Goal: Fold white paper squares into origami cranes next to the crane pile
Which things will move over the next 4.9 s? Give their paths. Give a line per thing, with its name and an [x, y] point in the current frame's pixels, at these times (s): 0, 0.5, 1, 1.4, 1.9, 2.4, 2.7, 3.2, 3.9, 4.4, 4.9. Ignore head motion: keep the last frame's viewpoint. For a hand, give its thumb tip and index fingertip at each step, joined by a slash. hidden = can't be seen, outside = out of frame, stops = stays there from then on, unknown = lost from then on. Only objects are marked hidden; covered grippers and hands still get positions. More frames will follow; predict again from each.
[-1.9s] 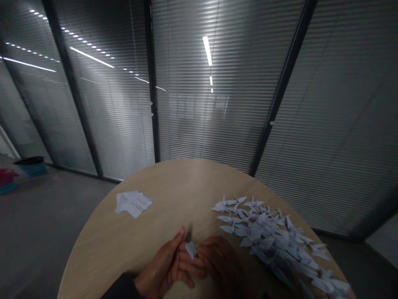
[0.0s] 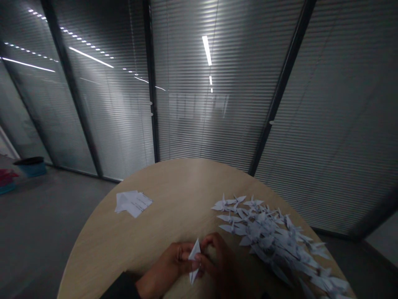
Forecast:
folded white origami paper: [195, 259] [196, 257] [196, 256] [196, 256] [196, 262] [196, 252] [196, 250] [196, 255] [196, 251] [194, 250] [192, 248]
left hand: [205, 265]/[207, 267] [202, 255]/[199, 258] [202, 254]/[199, 266] [205, 256]/[197, 265] [202, 266]/[197, 247] [199, 260]/[196, 238] [198, 259]/[196, 238] [201, 264]/[198, 243] [196, 243]/[194, 233] [199, 249]/[189, 245] [198, 249]/[192, 243]
right hand: [203, 256]/[203, 250] [202, 248]/[202, 251] [202, 248]/[201, 252] [202, 249]/[202, 254] [197, 259]/[199, 258] [202, 246]/[204, 254] [200, 247]/[201, 256] [201, 250]/[200, 262] [199, 248]/[201, 261] [202, 246]/[198, 248] [202, 249]/[192, 245]

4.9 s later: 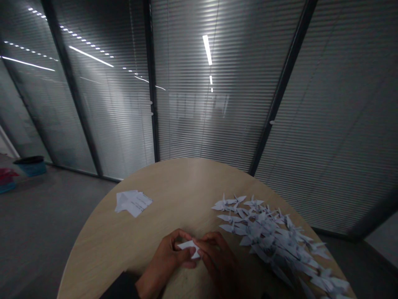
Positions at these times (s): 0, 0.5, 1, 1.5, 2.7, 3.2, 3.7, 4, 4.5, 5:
left hand: [198, 249]/[193, 243] [201, 248]/[204, 250] [199, 248]/[203, 251] [193, 238]/[199, 235] [196, 245]/[191, 231] [196, 244]/[195, 236] [199, 246]/[199, 252] [199, 247]/[200, 252] [201, 248]/[202, 252] [202, 252]/[204, 252]
right hand: [202, 249]/[192, 245] [203, 246]/[194, 252] [203, 246]/[196, 249] [205, 240]/[209, 257] [203, 243]/[205, 253] unknown

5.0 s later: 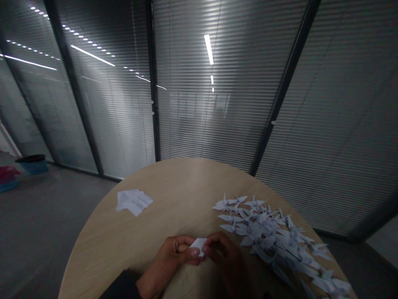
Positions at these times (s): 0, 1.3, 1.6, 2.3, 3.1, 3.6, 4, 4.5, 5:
folded white origami paper: [199, 245] [198, 246] [199, 247] [198, 245] [195, 248] [198, 255] [199, 256] [196, 250] [198, 248]
left hand: [204, 251]/[206, 252] [202, 253]/[198, 253] [202, 251]/[198, 250] [202, 249]/[200, 249] [204, 250]/[204, 258] [203, 252]/[206, 263] [203, 249]/[208, 265] [198, 244]/[203, 251] [198, 241]/[202, 252]
right hand: [205, 245]/[206, 248] [204, 252]/[206, 233] [204, 251]/[207, 236] [202, 252]/[205, 240] [204, 248]/[196, 241] [202, 248]/[197, 250] [204, 249]/[198, 255] [207, 253]/[196, 249] [204, 245]/[199, 239]

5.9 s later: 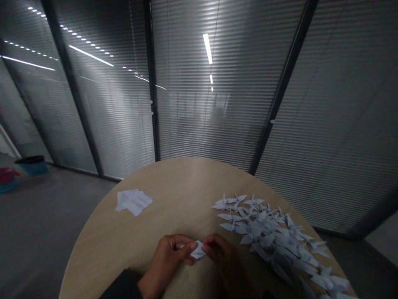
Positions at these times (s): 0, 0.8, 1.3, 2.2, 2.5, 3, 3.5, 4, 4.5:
left hand: [201, 243]/[200, 253] [200, 244]/[201, 257] [202, 244]/[203, 260] [194, 237]/[201, 243] [196, 247]/[199, 244] [195, 249]/[197, 248] [200, 254]/[204, 251] [202, 260]/[205, 254] [204, 260]/[204, 254]
right hand: [203, 244]/[203, 250] [201, 247]/[203, 256] [203, 249]/[206, 257] stops

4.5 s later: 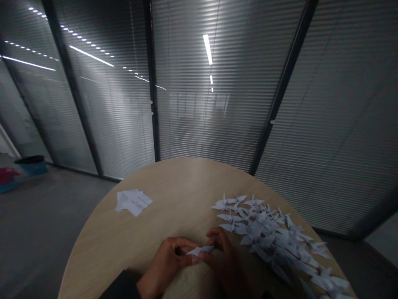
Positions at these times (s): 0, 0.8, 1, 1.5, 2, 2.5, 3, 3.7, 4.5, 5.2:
left hand: [204, 260]/[204, 255] [203, 259]/[204, 255] [203, 258]/[206, 256] [202, 256]/[205, 253] [200, 252]/[201, 243] [201, 250]/[203, 258] [201, 249]/[204, 261] [195, 241]/[198, 248] [197, 246]/[200, 246] [197, 244]/[201, 250]

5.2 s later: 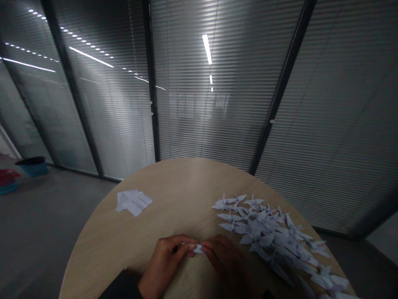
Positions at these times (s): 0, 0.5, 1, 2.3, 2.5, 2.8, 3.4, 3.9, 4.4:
left hand: [196, 244]/[200, 249] [195, 244]/[199, 252] [199, 247]/[201, 260] [197, 243]/[201, 254] [197, 242]/[200, 252] [197, 241]/[201, 252] [196, 239]/[200, 250] [193, 235]/[195, 245] [195, 237]/[197, 247]
right hand: [207, 245]/[199, 252] [201, 246]/[199, 255] [202, 250]/[202, 260] [201, 246]/[202, 260] [200, 245]/[202, 257] [200, 245]/[202, 256] [202, 245]/[202, 254] stops

